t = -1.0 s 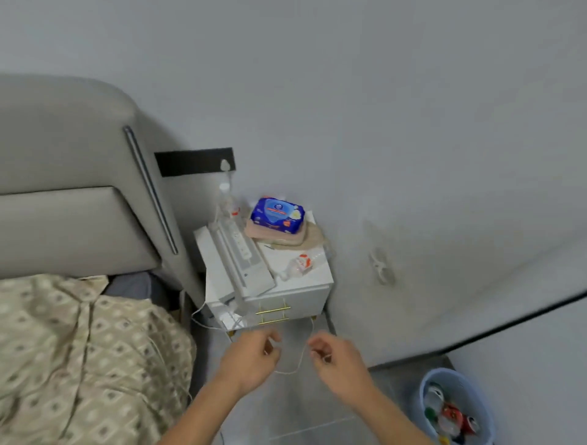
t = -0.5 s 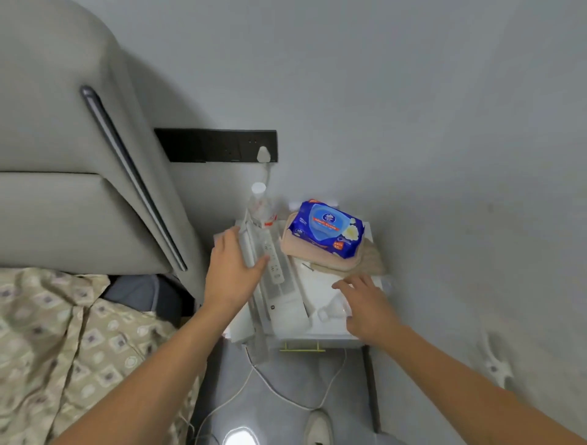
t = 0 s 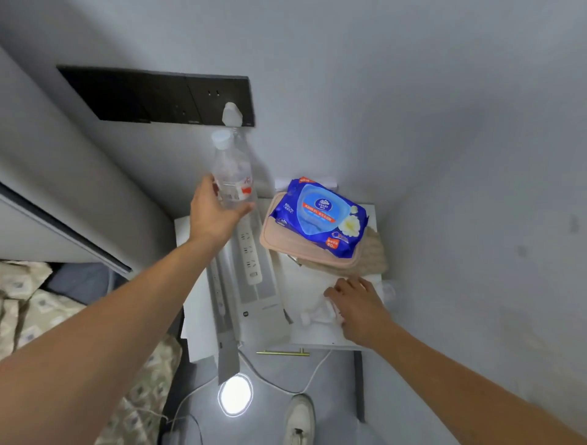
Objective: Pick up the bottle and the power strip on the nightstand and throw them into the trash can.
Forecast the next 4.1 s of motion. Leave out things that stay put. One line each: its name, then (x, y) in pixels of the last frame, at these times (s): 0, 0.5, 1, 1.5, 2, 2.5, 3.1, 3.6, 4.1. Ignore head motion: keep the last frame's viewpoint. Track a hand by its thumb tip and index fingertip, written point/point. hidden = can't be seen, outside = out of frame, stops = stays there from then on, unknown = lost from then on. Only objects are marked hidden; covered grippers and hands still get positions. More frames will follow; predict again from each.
clear plastic bottle with red and white label: (232, 172) (243, 168) (205, 346) outside outside outside hidden hidden hidden
clear plastic bottle with red and white label: (332, 309) (334, 302) (338, 398) outside outside outside hidden hidden hidden
left hand: (254, 204)/(228, 183) (263, 195)/(238, 180) (239, 376)/(206, 328) outside outside outside outside unknown
right hand: (349, 329)/(330, 300) (345, 320)/(330, 290) (315, 436)/(345, 382) outside outside outside outside unknown

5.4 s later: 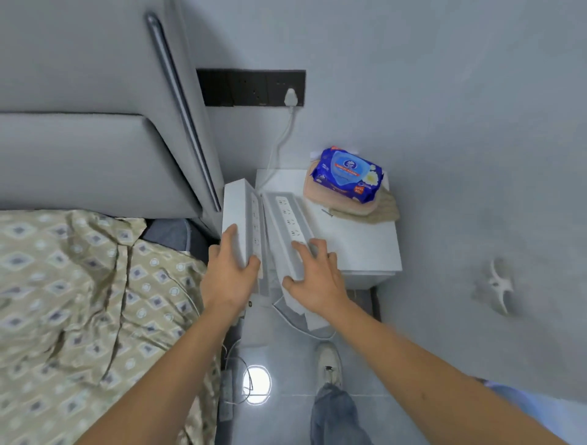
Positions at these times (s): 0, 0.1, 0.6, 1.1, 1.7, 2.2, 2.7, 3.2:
white power strip box: (244, 237) (244, 259) outside outside outside outside outside outside
white power strip box: (293, 248) (297, 271) outside outside outside outside outside outside
left hand: (254, 255)/(233, 226) (252, 282)/(230, 248) outside outside outside outside outside outside
right hand: (286, 278)/(295, 243) (291, 311)/(302, 270) outside outside outside outside outside outside

